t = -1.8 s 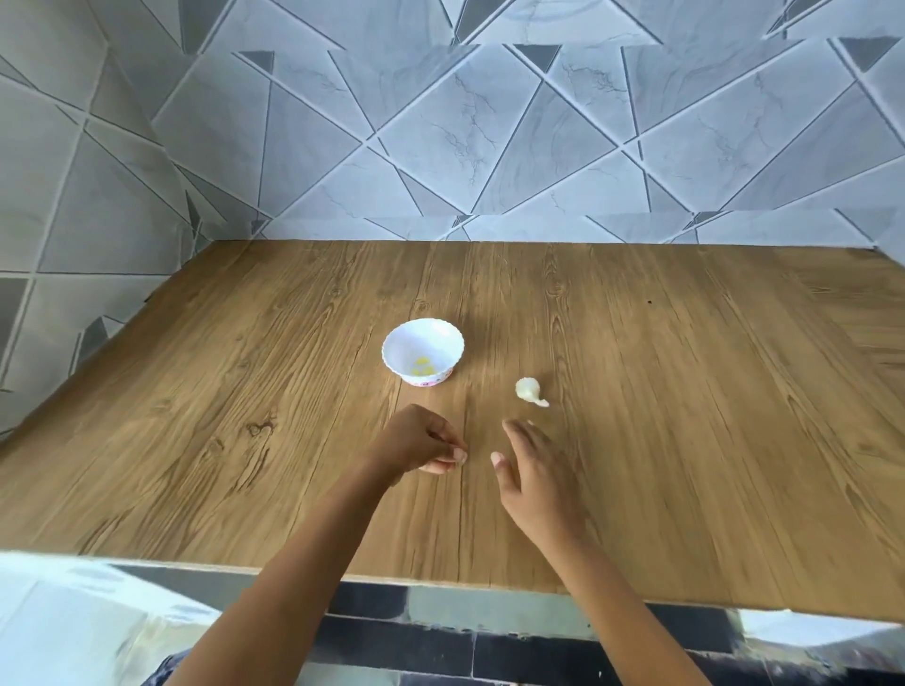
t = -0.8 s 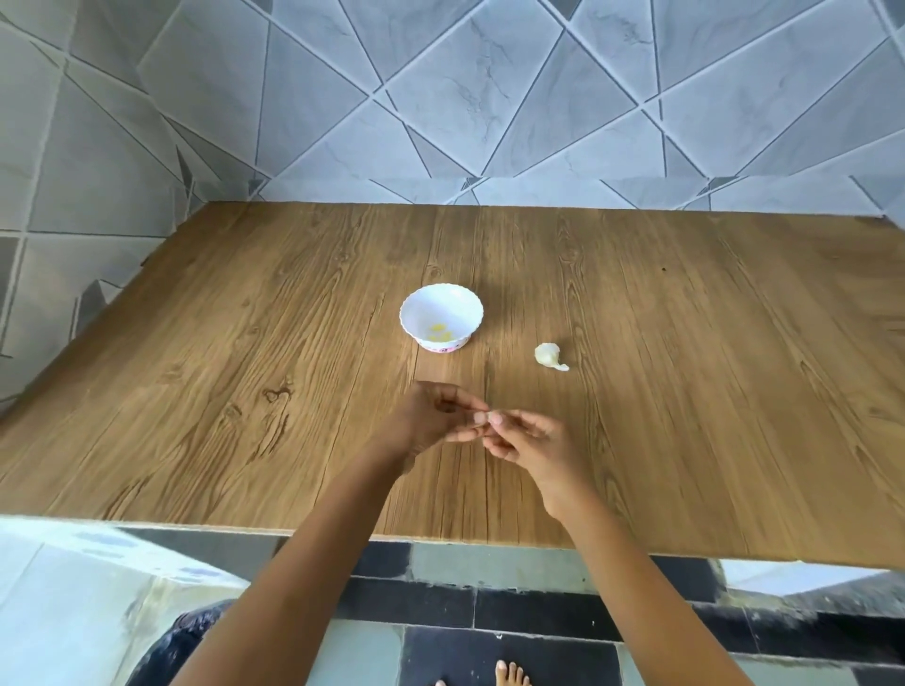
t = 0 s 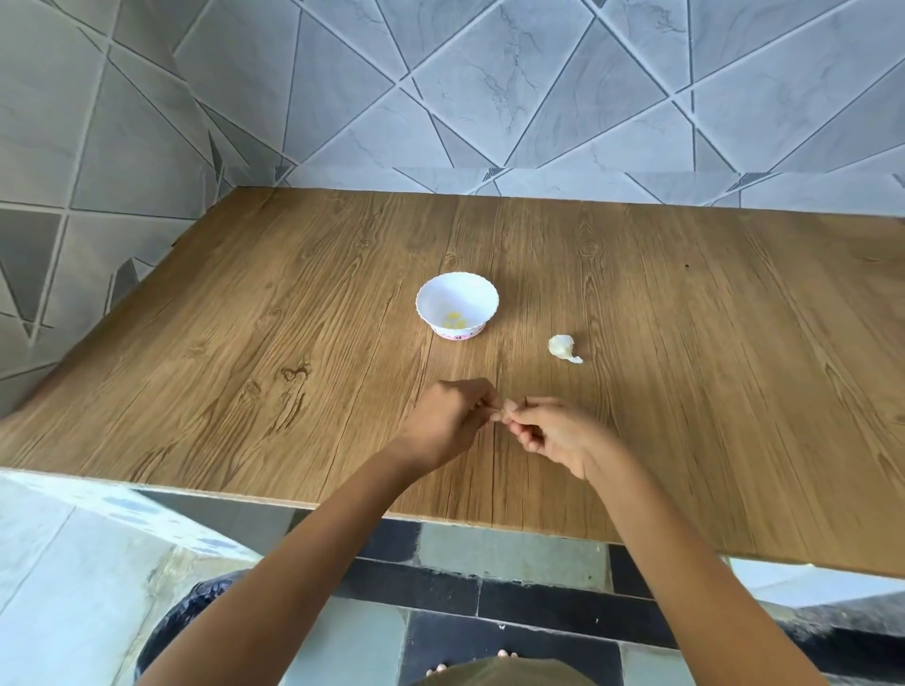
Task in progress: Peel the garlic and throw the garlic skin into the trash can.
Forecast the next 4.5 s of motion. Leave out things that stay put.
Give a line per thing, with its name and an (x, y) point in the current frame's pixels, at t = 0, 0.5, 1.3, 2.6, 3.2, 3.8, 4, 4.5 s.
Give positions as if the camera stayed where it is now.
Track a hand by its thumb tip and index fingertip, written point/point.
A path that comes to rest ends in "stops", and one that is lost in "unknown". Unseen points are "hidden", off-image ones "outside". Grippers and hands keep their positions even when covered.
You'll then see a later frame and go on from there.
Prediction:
small garlic clove: (499, 413) (494, 411) (499, 404) (486, 398) (492, 394) (493, 399) stops
left hand: (492, 409)/(492, 409) (492, 414)/(491, 408) (493, 407)/(490, 401) (481, 394)/(485, 403) (478, 385)/(482, 402) (469, 396)/(480, 391) (486, 398)/(488, 399) (483, 402)/(489, 400)
right hand: (502, 413)/(495, 423) (498, 407)/(494, 408) (502, 406)/(497, 409) (492, 402)/(486, 399) (494, 399)/(486, 400) (496, 408)/(494, 395) (494, 408)/(493, 397) (495, 402)/(490, 402)

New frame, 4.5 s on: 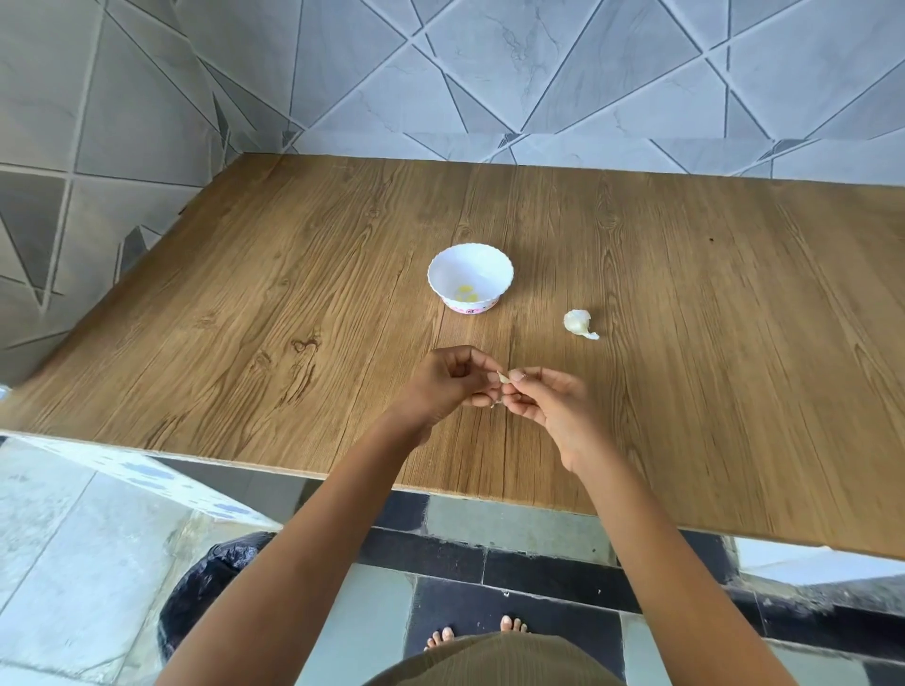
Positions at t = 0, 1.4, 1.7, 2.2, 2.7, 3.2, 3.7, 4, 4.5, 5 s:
small garlic clove: (503, 378) (486, 367) (442, 341) (442, 354) (436, 342) stops
garlic skin scraps: (494, 402) (494, 402) (494, 402) (494, 402) (502, 397) (509, 393) (516, 389) (477, 390) stops
left hand: (496, 377)/(502, 375) (479, 368)/(480, 363) (439, 343)/(440, 341) (438, 352)/(439, 349) (441, 375)/(446, 370) (468, 380)/(476, 377) (478, 370)/(490, 374) (475, 367)/(483, 369) (471, 362)/(488, 357) (464, 355)/(488, 354)
right hand: (509, 377)/(503, 377) (496, 380)/(508, 390) (510, 395)/(507, 374) (512, 401)/(514, 367) (492, 417)/(482, 394) (534, 422)/(506, 406) (528, 390)/(508, 383) (497, 389)/(464, 369) (481, 388)/(458, 378) (493, 361)/(500, 371)

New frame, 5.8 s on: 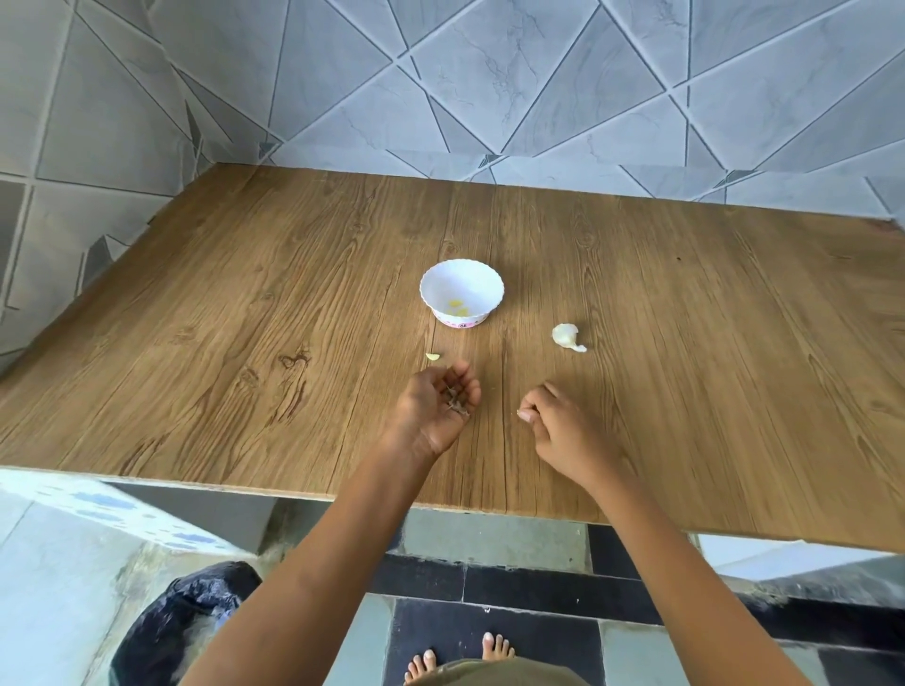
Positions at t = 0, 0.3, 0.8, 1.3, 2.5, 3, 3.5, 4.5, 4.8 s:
garlic skin scraps: (455, 400) (465, 396) (459, 403) (443, 401) (455, 407) (436, 409) (436, 408) (149, 581) outside
left hand: (449, 370)/(470, 369) (471, 378)/(489, 378) (454, 377)/(477, 376) (439, 373)/(462, 370) (451, 378)/(470, 378) (433, 381)/(454, 379) (434, 382)/(452, 382) (131, 554)/(139, 537) outside
right hand: (532, 412)/(527, 417) (479, 403)/(481, 399) (507, 384)/(496, 376) (513, 412)/(495, 394) (462, 402)/(476, 401) (474, 416)/(476, 412) (471, 383)/(465, 388) (202, 514)/(171, 492) outside

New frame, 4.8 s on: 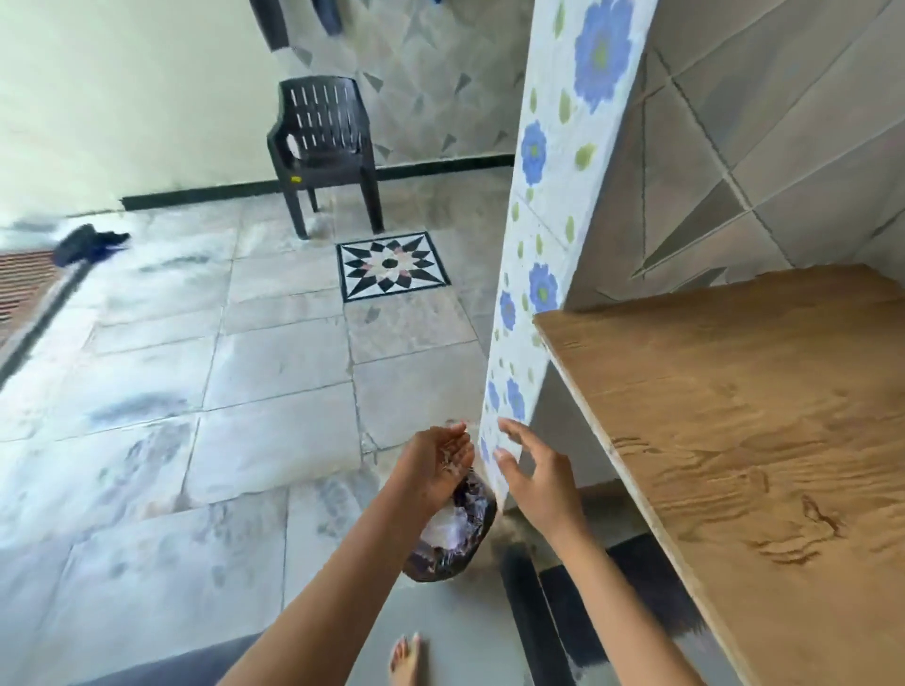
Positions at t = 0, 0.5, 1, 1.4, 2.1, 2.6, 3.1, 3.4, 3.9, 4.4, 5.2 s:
left hand: (459, 435)/(468, 433) (426, 455)/(433, 453) (428, 499)/(426, 500) (428, 489)/(436, 496) (444, 430)/(446, 422) (668, 532)/(673, 487) outside outside outside outside outside
right hand: (496, 450)/(495, 424) (447, 459)/(448, 445) (443, 477)/(445, 473) (431, 479)/(436, 475) (467, 440)/(475, 426) (755, 601)/(792, 567) outside outside outside outside outside

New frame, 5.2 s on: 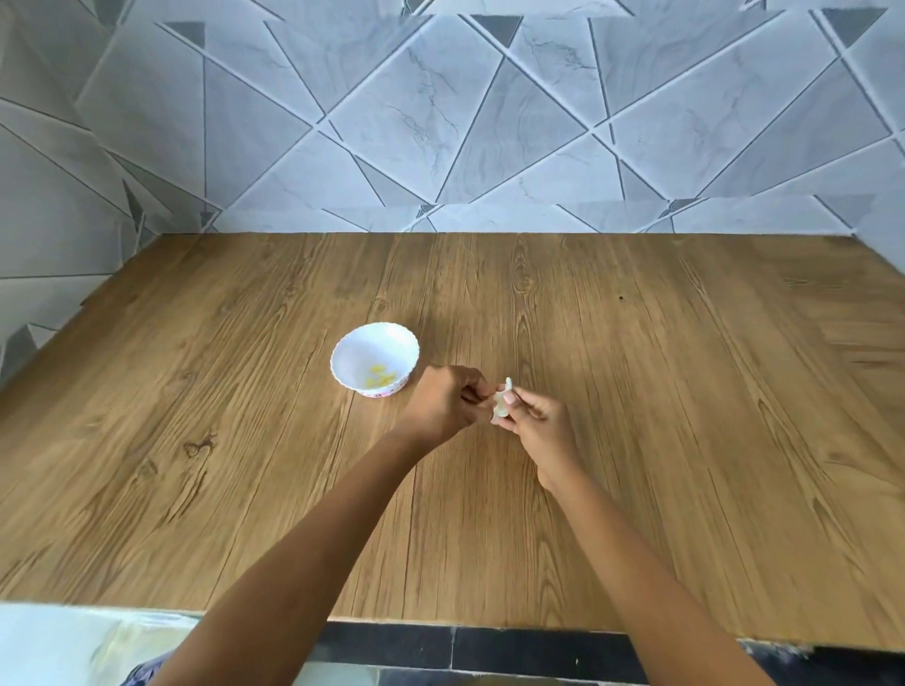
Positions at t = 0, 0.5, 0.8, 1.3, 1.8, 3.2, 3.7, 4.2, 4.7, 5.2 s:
partial white garlic bulb: (502, 403) (501, 406) (502, 401) (502, 402) (504, 402) (484, 398) (492, 400) stops
small garlic clove: hidden hidden hidden hidden hidden hidden (499, 419) (456, 443) (404, 492) (416, 481)
left hand: (488, 402)/(482, 401) (491, 413)/(486, 404) (487, 400)/(492, 390) (503, 413)/(491, 406) (486, 403)/(480, 413) (475, 396)/(475, 394) (448, 396)/(460, 396) (431, 430)/(443, 428) (397, 486)/(402, 482) (409, 481)/(410, 487)
right hand: (503, 394)/(493, 385) (508, 398)/(493, 396) (506, 402)/(505, 379) (501, 408)/(503, 390) (501, 408)/(503, 389) (487, 397)/(486, 392) (496, 417)/(497, 408) (460, 451)/(462, 445) (405, 495)/(402, 489) (426, 484)/(424, 494)

